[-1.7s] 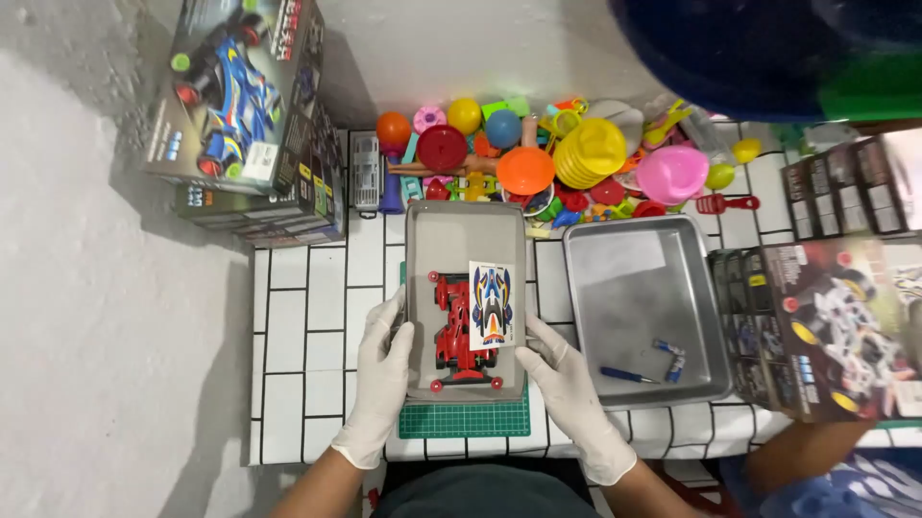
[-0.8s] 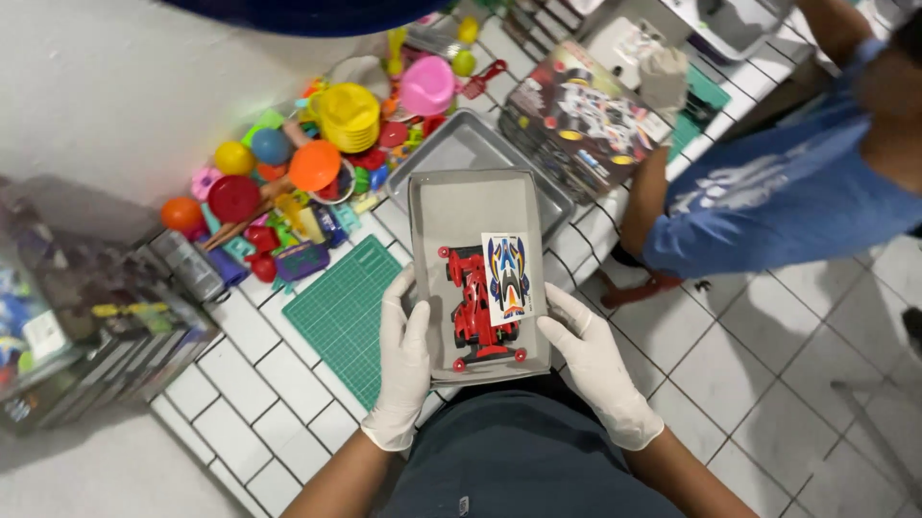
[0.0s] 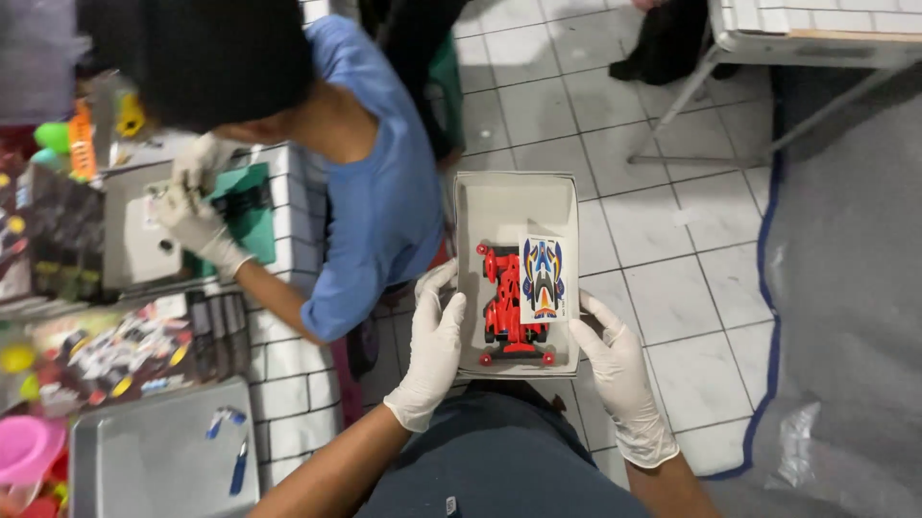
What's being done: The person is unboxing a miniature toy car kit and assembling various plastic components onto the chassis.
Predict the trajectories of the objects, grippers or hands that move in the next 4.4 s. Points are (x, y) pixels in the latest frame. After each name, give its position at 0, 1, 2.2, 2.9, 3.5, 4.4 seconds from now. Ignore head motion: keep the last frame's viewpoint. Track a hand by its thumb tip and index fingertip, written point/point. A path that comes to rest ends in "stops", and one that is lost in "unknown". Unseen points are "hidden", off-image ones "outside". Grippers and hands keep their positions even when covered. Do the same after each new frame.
open cardboard tray with red toy car and stickers: (516, 273) (845, 3) outside outside outside hidden
left hand: (460, 294)/(454, 263) (757, 38)/(766, 18) outside (774, 5)/(748, 8) (737, 3)/(700, 20) (644, 361)/(623, 392)
right hand: (565, 318)/(569, 286) (870, 33)/(871, 39) (830, 3)/(828, 6) (810, 30)/(812, 35) outside (628, 283)/(589, 266)

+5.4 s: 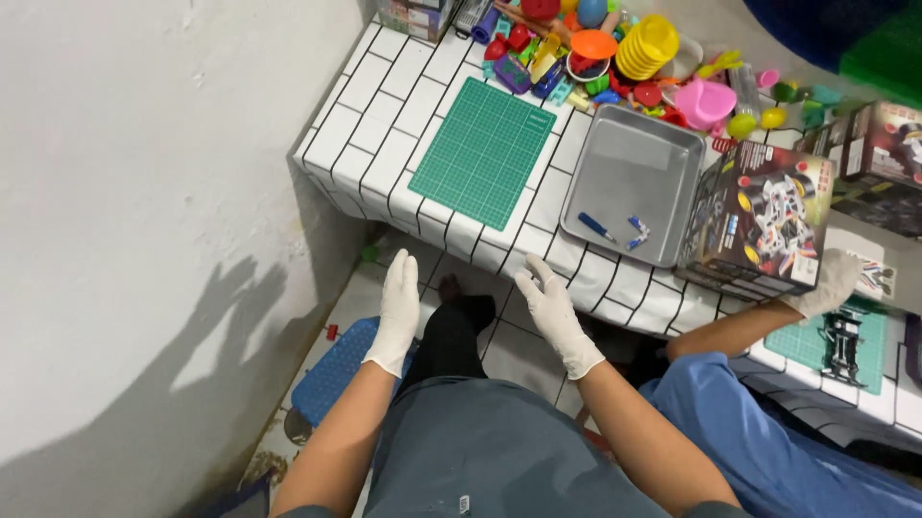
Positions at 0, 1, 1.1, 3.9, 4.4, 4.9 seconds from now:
box lid printed with blue race car: hidden outside outside (391, 91) stops
left hand: (409, 256)/(403, 252) outside outside unknown
right hand: (516, 274)/(529, 258) outside outside unknown

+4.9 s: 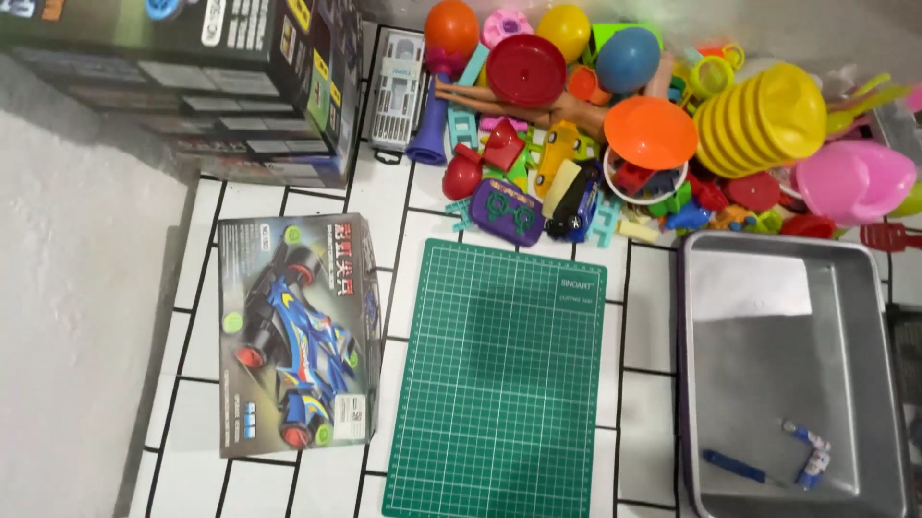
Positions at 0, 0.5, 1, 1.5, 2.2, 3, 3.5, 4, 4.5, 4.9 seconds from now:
box lid printed with blue race car: (295, 334) (295, 334) (295, 334) (323, 349) (370, 367) (219, 369) (252, 343) (300, 321) (279, 328) (283, 369)
cardboard box base with blue toy car: hidden hidden hidden hidden hidden (378, 365) (430, 346) (489, 343) (466, 336) (408, 351)
left hand: (376, 466)/(375, 459) (351, 498)/(332, 470) (207, 381)/(164, 335) (264, 358)/(268, 306) (329, 376)/(328, 321) (247, 451)/(165, 398) (190, 424)/(152, 403) (244, 406)/(210, 366) (176, 389)/(161, 363) (301, 440)/(236, 428)
right hand: (593, 497)/(595, 516) (603, 494)/(601, 514) outside/(409, 473) (386, 384)/(402, 354) (432, 393)/(462, 351) (444, 367)/(467, 350) (491, 369)/(498, 368) (559, 376)/(555, 343) (541, 376)/(536, 339) (460, 385)/(467, 351)

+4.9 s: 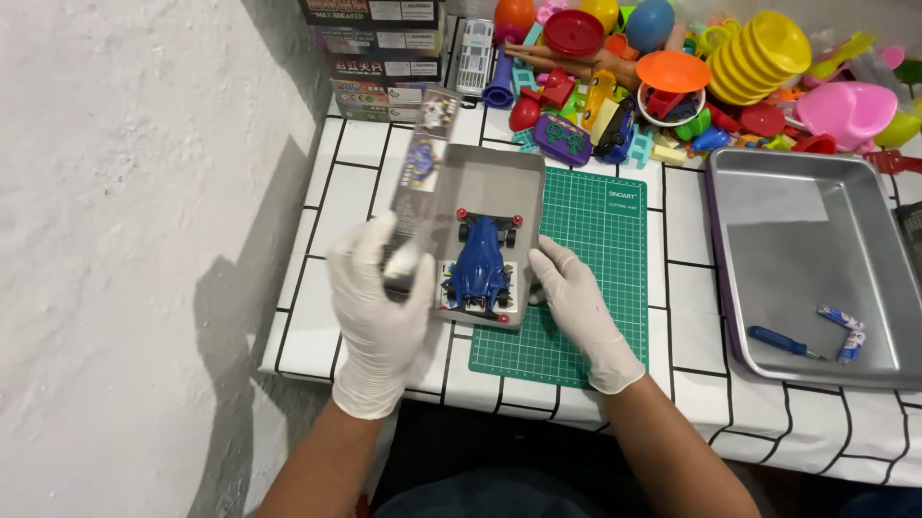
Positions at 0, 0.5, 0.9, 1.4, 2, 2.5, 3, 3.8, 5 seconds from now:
box lid printed with blue race car: (422, 180) (452, 229) (471, 214) (470, 217) (473, 236) (480, 238) (483, 240) (490, 239) (531, 156)
cardboard box base with blue toy car: (487, 237) (471, 242) (470, 238) (465, 246) hidden hidden hidden hidden hidden
left hand: (422, 258)/(388, 220) (380, 247)/(357, 219) (411, 229)/(409, 196) (411, 226)/(404, 202) (423, 275)/(407, 254) (423, 284)/(404, 254) (427, 299)/(397, 259) (507, 354)/(469, 285) (463, 162)/(469, 158)
right hand: (533, 255)/(533, 244) (505, 238)/(532, 208) (508, 230)/(532, 203) (518, 215)/(533, 206) (514, 275)/(544, 251) (501, 297)/(540, 263) (506, 301)/(544, 268) (506, 311)/(547, 274) (573, 227)/(577, 199)

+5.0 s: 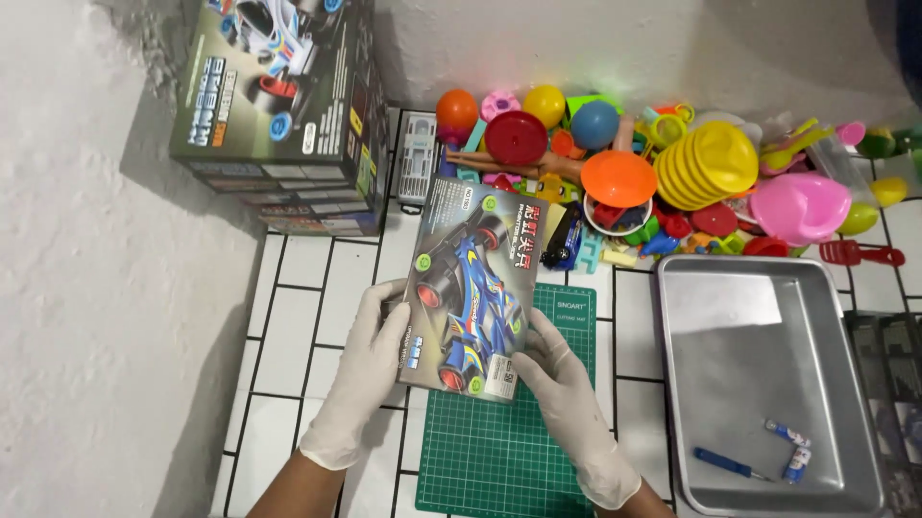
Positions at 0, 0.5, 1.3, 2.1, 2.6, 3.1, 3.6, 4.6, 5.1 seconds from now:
box lid printed with blue race car: (473, 288) (483, 229) (767, 428) outside hidden hidden hidden hidden outside
left hand: (399, 306)/(411, 287) (397, 277)/(405, 261) (592, 387)/(605, 335) outside outside unknown
right hand: (518, 356)/(528, 309) (542, 332)/(551, 287) outside/(744, 469) outside outside unknown

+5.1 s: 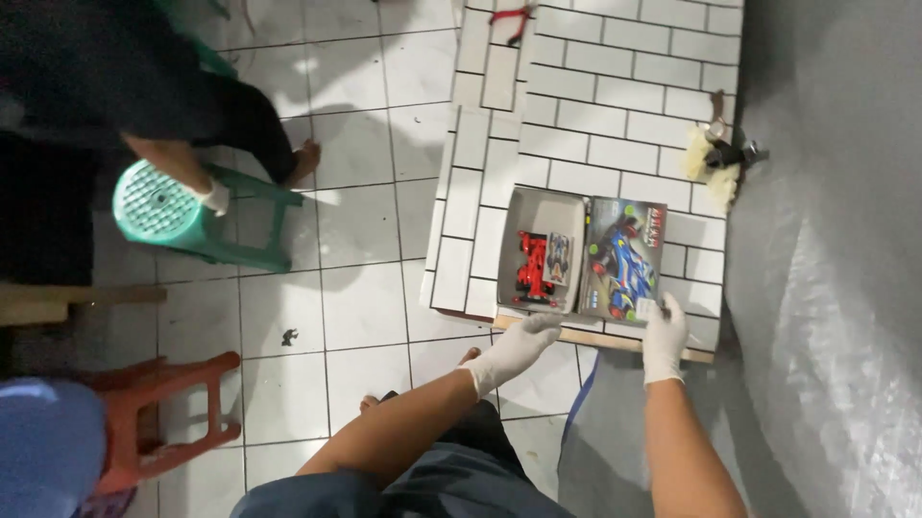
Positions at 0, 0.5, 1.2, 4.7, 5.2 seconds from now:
box lid printed with blue race car: (622, 259) (597, 292) hidden hidden hidden
left hand: (557, 334)/(558, 317) (309, 424)/(336, 406) outside outside outside
right hand: (653, 301)/(665, 294) (454, 342)/(450, 337) outside outside outside

